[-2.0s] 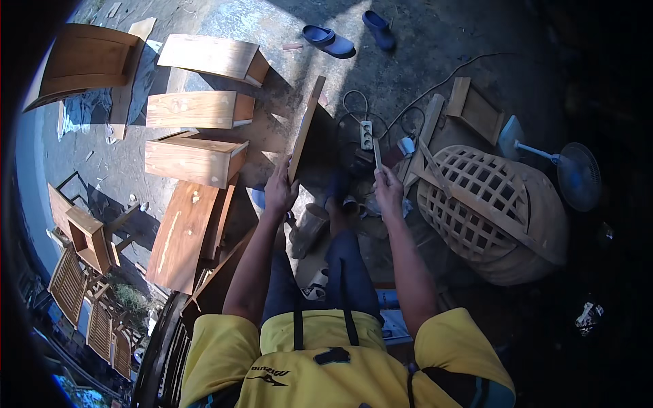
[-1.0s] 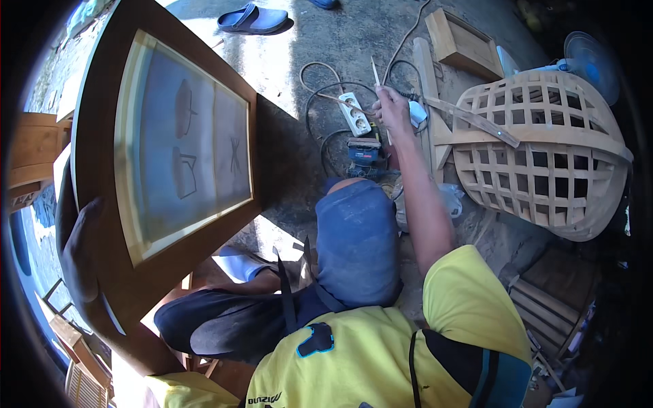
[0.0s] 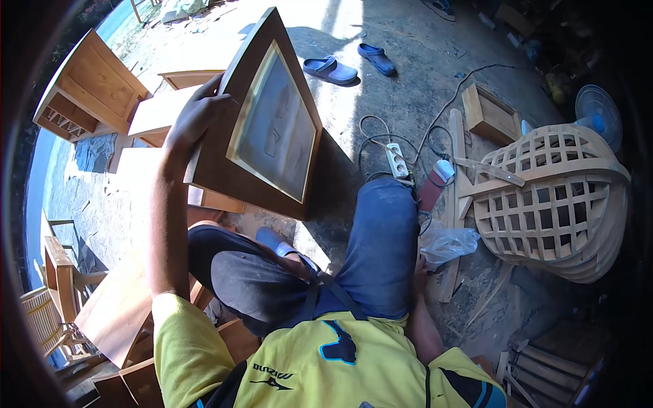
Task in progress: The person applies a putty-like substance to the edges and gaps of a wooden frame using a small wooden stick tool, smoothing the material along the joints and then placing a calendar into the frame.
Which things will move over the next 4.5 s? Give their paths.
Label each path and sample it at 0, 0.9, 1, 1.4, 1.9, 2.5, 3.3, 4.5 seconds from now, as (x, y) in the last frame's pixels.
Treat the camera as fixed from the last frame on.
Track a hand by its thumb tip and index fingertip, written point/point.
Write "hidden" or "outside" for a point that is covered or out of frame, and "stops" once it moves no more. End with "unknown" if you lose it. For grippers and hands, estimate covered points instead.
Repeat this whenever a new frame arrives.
wooden frame with paper-covered panel: (270, 122) (283, 95) (288, 95) (285, 109) stops
flat wooden stick: hidden hidden hidden (350, 155) (390, 140) (432, 190) (488, 211) (474, 213)
small can of putty: (389, 235) (368, 177) (364, 170) (350, 167) (379, 150) (400, 182) (388, 184) (448, 203)
left hand: (233, 101)/(240, 74) (282, 104)/(268, 63) (260, 97)/(243, 53) (369, 192)/(380, 163) (363, 197)/(356, 137) (408, 208)/(378, 137) (389, 221)/(364, 147) outside/(408, 396)
right hand: (397, 265)/(424, 254) (359, 185)/(386, 161) (354, 179)/(382, 156) (340, 176)/(364, 156) (373, 169)/(400, 137) (448, 217)/(444, 189) (500, 223)/(486, 224) (465, 207)/(463, 207)

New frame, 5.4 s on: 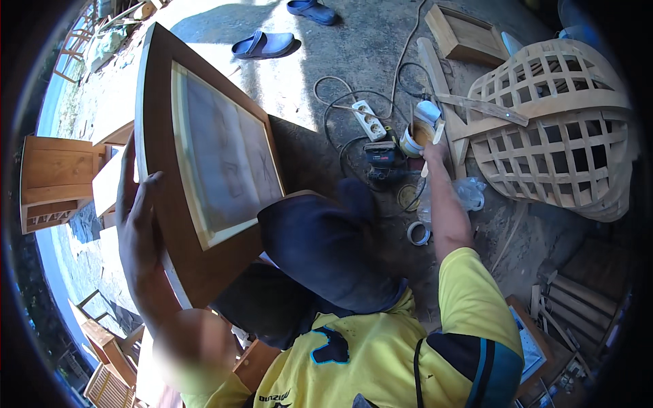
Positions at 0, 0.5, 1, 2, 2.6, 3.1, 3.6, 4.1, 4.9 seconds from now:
wooden frame with paper-covered panel: (216, 158) (211, 161) (225, 245) (177, 180) (222, 249) (281, 242) (280, 227) (275, 238) (251, 236)
flat wooden stick: (433, 148) (393, 125) (338, 103) outside (419, 35) (418, 123) (451, 144) (436, 130) (416, 229)
small can of putty: (416, 138) (426, 140) (426, 140) (426, 140) (426, 140) (426, 140) (426, 140) (420, 138) (401, 238)
left hand: (156, 174)/(139, 135) (162, 222)/(137, 162) (265, 366)/(206, 310) (200, 386)/(159, 375) (191, 362)/(175, 343) (220, 340)/(217, 324) (160, 352)/(150, 341) (142, 325)/(131, 317) (127, 298)/(114, 285)
right hand: (428, 142)/(428, 144) (381, 126)/(380, 133) (322, 99)/(320, 104) (301, 11)/(311, 33) (380, 42)/(424, 82) (394, 135)/(409, 149) (458, 161)/(457, 156) (429, 143)/(431, 142) (407, 242)/(407, 239)

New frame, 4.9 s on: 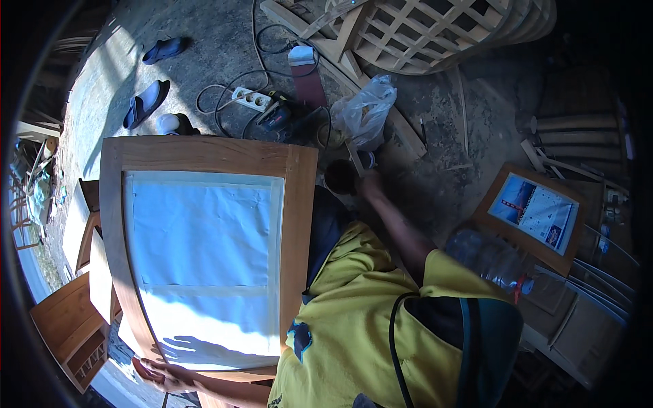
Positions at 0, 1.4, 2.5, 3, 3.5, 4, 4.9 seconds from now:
wooden frame with paper-covered panel: (204, 260) (216, 258) (219, 252) (221, 242) stops
flat wooden stick: (356, 160) (355, 169) (387, 169) (326, 159) (328, 152) (319, 152) (312, 156)
left hand: (142, 362)/(133, 359) (150, 369)/(154, 354) (141, 348)/(139, 338) (128, 312)/(124, 308) stops
right hand: (356, 178)/(355, 175) (365, 168)/(363, 168) (388, 168)/(380, 165) (352, 169)/(333, 153) (354, 166)/(334, 149) (351, 165)/(332, 147) (341, 169)/(323, 155)

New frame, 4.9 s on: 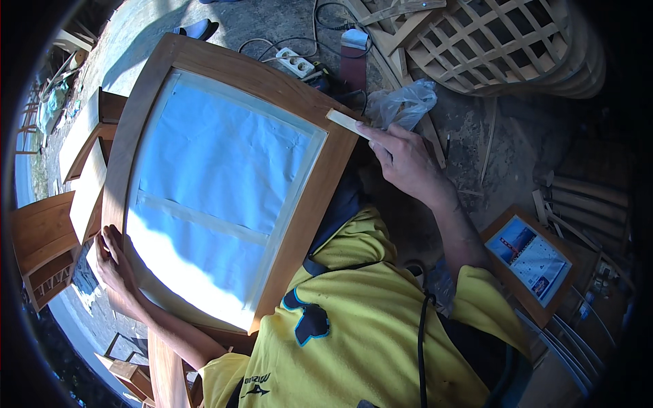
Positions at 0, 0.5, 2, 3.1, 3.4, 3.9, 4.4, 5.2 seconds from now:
flat wooden stick: (352, 124) (372, 134) (204, 50) (187, 53) (202, 45) (200, 41) (213, 45) (204, 46)
left hand: (104, 233)/(99, 233) (103, 234)/(102, 235) (117, 237)/(112, 238) stops
right hand: (376, 146)/(363, 127) (394, 155)/(380, 133) (225, 58)/(213, 44) (213, 55)/(203, 46) (224, 50)/(214, 40) (224, 39)/(218, 34) (233, 50)/(222, 39) (228, 55)/(218, 46)

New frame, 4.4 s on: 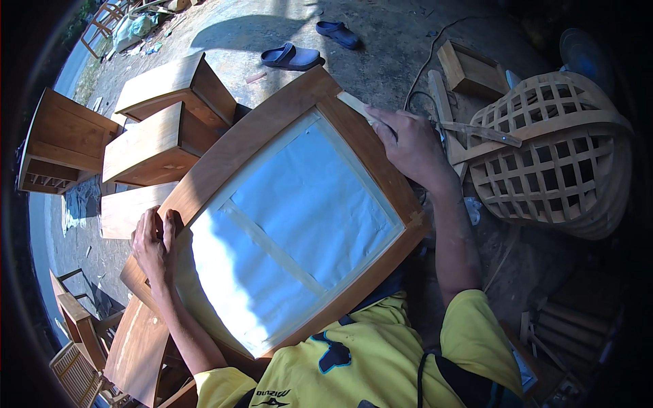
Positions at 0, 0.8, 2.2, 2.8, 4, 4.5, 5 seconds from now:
wooden frame with paper-covered panel: (286, 224) (288, 223) (283, 225) (278, 228) (291, 222) outside outside
flat wooden stick: (360, 107) (354, 103) (432, 228) (441, 242) (412, 250) (423, 269) (446, 252)
left hand: (166, 215)/(156, 209) (166, 212)/(156, 207) (160, 205)/(145, 196) (158, 204)/(141, 194) (186, 219)/(169, 200) unknown
right hand: (376, 125)/(368, 106) (371, 127)/(363, 110) (440, 245)/(437, 228) (448, 257)/(447, 242) (414, 255)/(415, 254) (421, 260)/(417, 257) (453, 248)/(442, 242)

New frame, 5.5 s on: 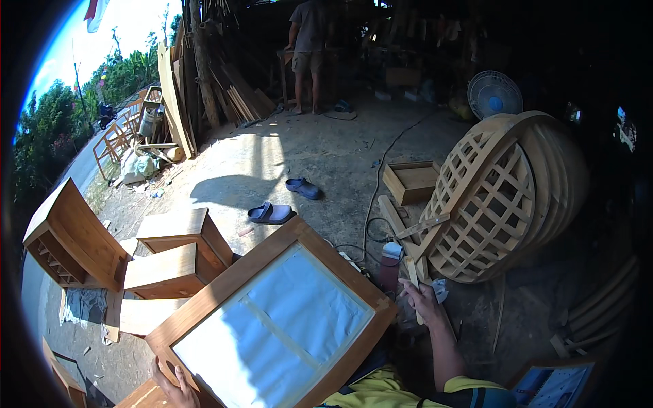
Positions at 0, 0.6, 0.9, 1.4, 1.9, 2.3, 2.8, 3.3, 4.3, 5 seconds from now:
flat wooden stick: (415, 289) (394, 258) (281, 297) (220, 324) (226, 323) (298, 329) (395, 262) (387, 259) (200, 321) (193, 319)
left hand: (170, 365)/(160, 357) (183, 354)/(173, 346) (280, 330)/(268, 307) (239, 331)/(249, 331) (245, 332)/(254, 332) (310, 350)/(312, 347) (173, 355)/(159, 347) (188, 352)/(185, 343) (202, 346)/(197, 333) (202, 346)/(197, 334)
right hand: (407, 284)/(401, 282) (388, 269)/(386, 268) (288, 296)/(275, 290) unknown

